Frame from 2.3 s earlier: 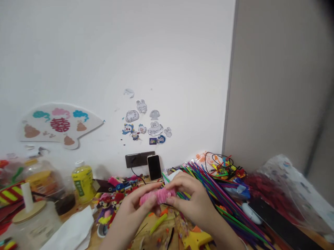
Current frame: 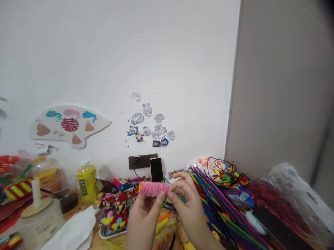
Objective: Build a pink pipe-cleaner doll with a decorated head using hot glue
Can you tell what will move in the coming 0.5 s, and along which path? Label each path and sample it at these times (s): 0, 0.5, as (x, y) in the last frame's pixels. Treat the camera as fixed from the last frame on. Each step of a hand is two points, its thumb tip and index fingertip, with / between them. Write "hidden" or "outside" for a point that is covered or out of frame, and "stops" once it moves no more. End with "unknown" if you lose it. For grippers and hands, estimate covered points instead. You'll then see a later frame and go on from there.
left hand: (164, 191)/(160, 188) (171, 193)/(165, 188)

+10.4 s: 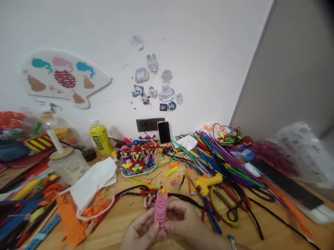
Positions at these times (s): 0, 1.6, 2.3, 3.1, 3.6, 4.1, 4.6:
pink coiled pipe-cleaner doll body: (161, 210) (162, 222) (163, 209) (164, 211) (164, 211) (166, 215) (165, 216)
right hand: (165, 230)/(161, 215) (170, 241)/(160, 242) (160, 222)/(162, 224) (158, 227)/(158, 229) (157, 229)/(159, 229) (159, 225)/(168, 195) (165, 224)/(168, 212)

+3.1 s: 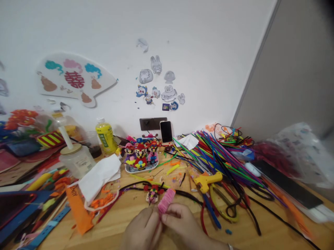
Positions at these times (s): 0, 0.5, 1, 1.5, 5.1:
left hand: (158, 219)/(162, 222) (157, 221)/(162, 225) (163, 221)/(166, 220) (161, 218)/(165, 209) unknown
right hand: (160, 219)/(160, 220) (159, 220)/(160, 220) (161, 216)/(169, 191) (167, 215)/(169, 205) (167, 205)/(168, 207)

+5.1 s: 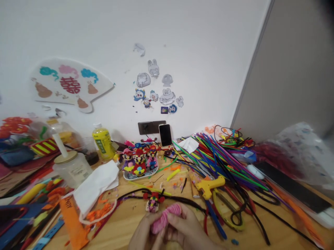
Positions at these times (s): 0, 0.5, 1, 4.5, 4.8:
pink coiled pipe-cleaner doll body: (166, 218) (160, 227) (164, 231) (151, 223) (153, 223)
yellow hot glue gun: (209, 185) (209, 185) (209, 185) (195, 219) (193, 220)
right hand: (168, 216)/(169, 216) (164, 227)/(164, 223) (170, 221)/(168, 228) (190, 221)/(190, 213) (185, 223)/(190, 216)

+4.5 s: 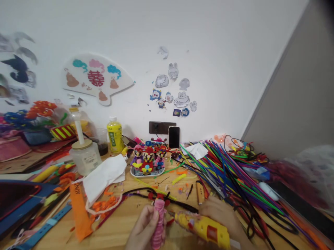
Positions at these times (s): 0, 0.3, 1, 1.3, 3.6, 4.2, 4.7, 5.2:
pink coiled pipe-cleaner doll body: (158, 224) (160, 224) (160, 226) (160, 227) outside outside outside (176, 249)
yellow hot glue gun: (205, 228) (203, 228) (202, 227) (203, 228) (233, 188) stops
left hand: (161, 212)/(159, 217) (162, 212)/(161, 219) (162, 213)/(161, 220) (162, 212)/(162, 218) (181, 241)/(187, 233) (184, 247)/outside (181, 241)/outside outside/(181, 235)
right hand: (199, 229)/(199, 220) (195, 230)/(199, 224) (195, 246)/(201, 228) (197, 247)/(202, 229) outside/(178, 231) outside/(182, 240) outside/(181, 233) outside/(175, 228)

